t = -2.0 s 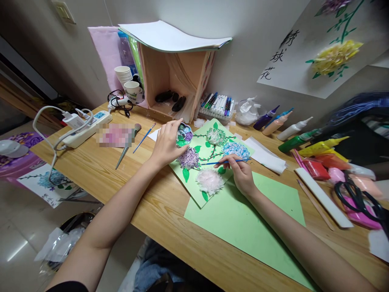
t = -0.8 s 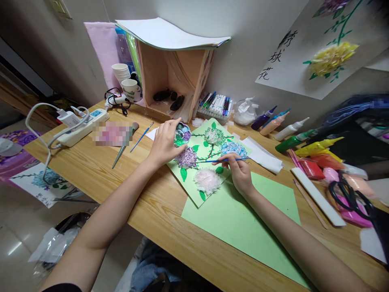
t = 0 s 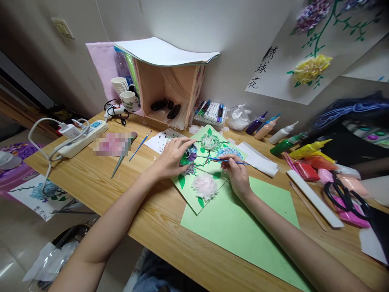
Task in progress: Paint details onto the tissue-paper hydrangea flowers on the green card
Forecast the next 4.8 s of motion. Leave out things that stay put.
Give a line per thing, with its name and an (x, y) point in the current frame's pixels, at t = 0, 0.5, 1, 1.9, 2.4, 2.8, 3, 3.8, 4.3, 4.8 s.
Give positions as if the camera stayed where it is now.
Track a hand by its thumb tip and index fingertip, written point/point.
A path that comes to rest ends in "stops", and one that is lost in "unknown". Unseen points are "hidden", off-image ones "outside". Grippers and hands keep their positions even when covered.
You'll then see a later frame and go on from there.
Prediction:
thin blue paintbrush: (229, 161) (226, 161) (221, 166) (219, 169) (220, 172) (217, 174) (217, 174) (218, 175) (220, 175) (226, 173)
small round paint palette: (187, 154) (186, 153) (176, 144) stops
left hand: (188, 163)/(198, 141) (188, 162)/(197, 141) (179, 153)/(182, 130) stops
right hand: (229, 159)/(222, 159) (228, 160)/(220, 159) (225, 163)/(217, 165) (222, 166)/(212, 167) (223, 171)/(214, 171) (220, 173)/(210, 173) (219, 174)/(211, 174) (220, 174)/(213, 175) (223, 175)/(215, 176) (230, 172)/(221, 175)

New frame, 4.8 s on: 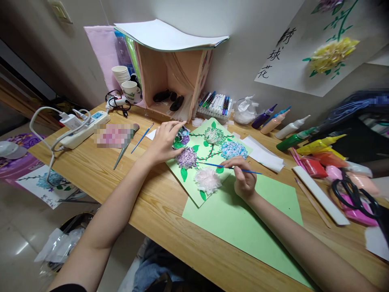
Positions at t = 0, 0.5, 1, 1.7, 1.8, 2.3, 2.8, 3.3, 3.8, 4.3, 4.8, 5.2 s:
thin blue paintbrush: (230, 168) (230, 166) (230, 167) (231, 168) (233, 167) (220, 177) (212, 183) (212, 184) (215, 186) (222, 180) (225, 169) (230, 168)
small round paint palette: (180, 138) (192, 145) (191, 146) (189, 143) (184, 139) (173, 130) stops
left hand: (183, 148)/(188, 123) (192, 155)/(201, 132) (193, 155)/(202, 133) (191, 153)/(197, 129) (188, 149)/(190, 125) (179, 138)/(173, 115) stops
right hand: (235, 167)/(225, 169) (231, 168)/(221, 166) (230, 169)/(221, 166) (231, 170)/(223, 166) (234, 171)/(224, 168) (223, 177)/(212, 177) (213, 185)/(203, 183) (213, 185)/(203, 184) (216, 186)/(207, 185) (224, 181)/(214, 181) (229, 169)/(220, 171) (236, 166)/(226, 170)

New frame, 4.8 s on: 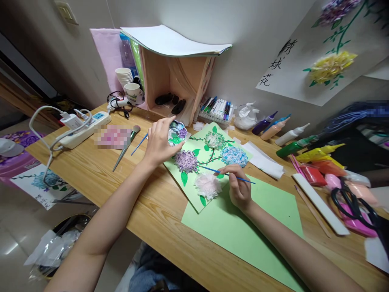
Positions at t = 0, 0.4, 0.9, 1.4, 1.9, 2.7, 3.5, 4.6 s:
thin blue paintbrush: (226, 174) (231, 173) (229, 168) (231, 167) (234, 164) (226, 166) (233, 169) (229, 168)
small round paint palette: (176, 133) (176, 133) (177, 134) (178, 134) (178, 135) (191, 147) (179, 135) (179, 135)
left hand: (183, 142)/(177, 118) (183, 142)/(177, 118) (184, 143)/(179, 119) (184, 144)/(180, 119) (184, 144)/(181, 120) (192, 156)/(199, 133) (184, 145)/(183, 120) (184, 144)/(181, 120)
right hand: (230, 174)/(221, 175) (237, 171)/(227, 175) (232, 166)/(221, 168) (235, 163)/(224, 166) (238, 159)/(228, 162) (230, 168)/(219, 164) (239, 169)/(231, 169) (234, 166)/(227, 168)

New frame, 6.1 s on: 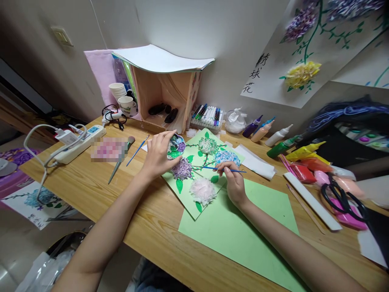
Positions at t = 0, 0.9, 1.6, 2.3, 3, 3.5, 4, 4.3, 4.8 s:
thin blue paintbrush: (221, 170) (214, 159) (208, 168) (209, 168) (208, 168) (208, 168) (211, 138) (196, 132) (193, 136)
small round paint palette: (175, 146) (163, 142) (163, 141) (162, 140) (161, 140) (163, 141) (166, 143) (171, 144) (172, 145)
left hand: (180, 155)/(177, 131) (169, 146)/(160, 131) (169, 146)/(160, 130) (168, 145)/(158, 129) (168, 145)/(158, 129) (170, 146)/(160, 130) (172, 149)/(165, 131) (175, 152)/(171, 130) (175, 153)/(175, 132)
right hand: (225, 167)/(219, 170) (217, 158)/(212, 161) (209, 169)/(203, 170) (210, 170)/(205, 171) (208, 170)/(202, 170) (208, 168)/(201, 168) (217, 137)/(209, 143) (196, 130)/(193, 137) (194, 134)/(192, 140)

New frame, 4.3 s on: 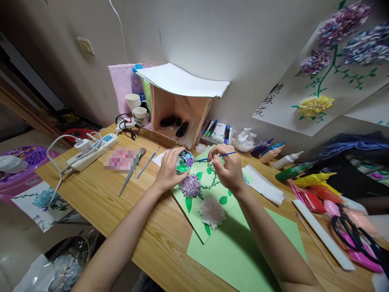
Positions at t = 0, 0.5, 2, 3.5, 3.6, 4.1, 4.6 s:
thin blue paintbrush: (214, 157) (209, 158) (204, 162) stops
small round paint palette: (184, 161) (185, 162) (173, 157) stops
left hand: (187, 170)/(186, 149) (187, 171)/(189, 150) (178, 161)/(171, 147) stops
right hand: (214, 155)/(210, 162) (210, 157)/(207, 163) (205, 159)/(203, 165) stops

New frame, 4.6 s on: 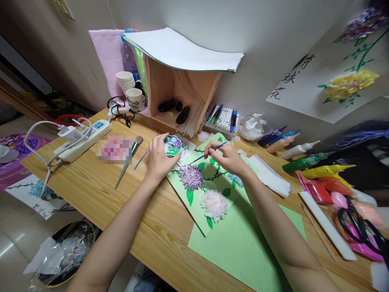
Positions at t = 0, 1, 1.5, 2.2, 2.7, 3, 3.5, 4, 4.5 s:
thin blue paintbrush: (208, 153) (206, 155) (206, 154) (206, 154) (216, 144) (214, 147) (220, 145) (211, 156) (210, 156)
left hand: (178, 151)/(170, 135) (177, 151)/(168, 135) (177, 151)/(168, 135) (177, 151)/(168, 135) (183, 156)/(178, 135) (184, 157)/(180, 137) (182, 156)/(178, 135) (176, 150)/(168, 133) (177, 150)/(168, 133)
right hand: (210, 150)/(206, 156) (207, 152)/(203, 159) (207, 149)/(202, 156) (208, 148)/(205, 154) (218, 143)/(211, 146) (214, 146)/(208, 150) (221, 143)/(215, 147) (210, 154)/(207, 159) (210, 155)/(206, 160)

